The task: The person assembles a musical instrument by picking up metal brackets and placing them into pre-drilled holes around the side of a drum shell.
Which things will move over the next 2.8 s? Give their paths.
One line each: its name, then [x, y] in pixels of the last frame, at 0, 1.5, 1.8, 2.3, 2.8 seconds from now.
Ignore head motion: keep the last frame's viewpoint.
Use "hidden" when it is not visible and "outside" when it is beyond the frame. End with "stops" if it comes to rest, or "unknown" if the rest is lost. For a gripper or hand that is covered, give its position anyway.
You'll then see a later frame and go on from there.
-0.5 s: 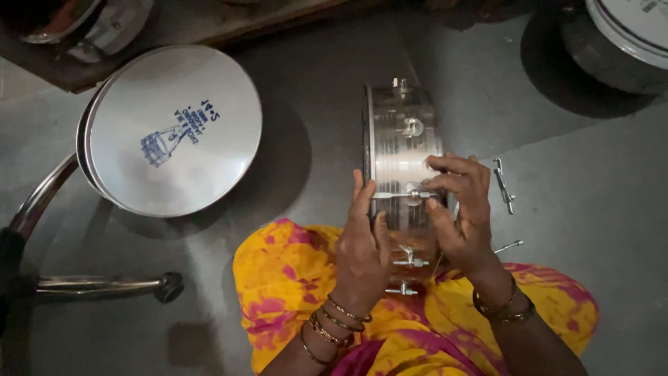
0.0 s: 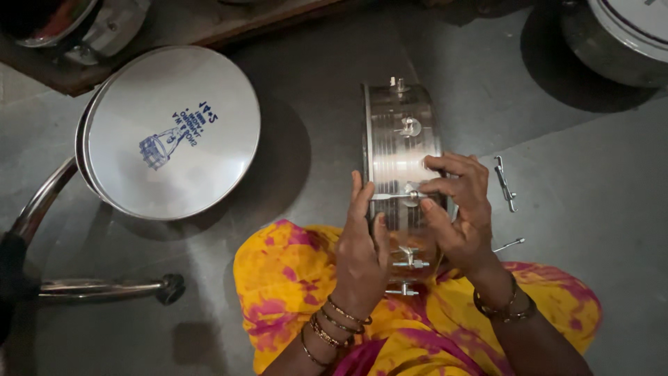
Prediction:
steel drum shell: [402, 180] [406, 181] [403, 181] [405, 182] [412, 196]

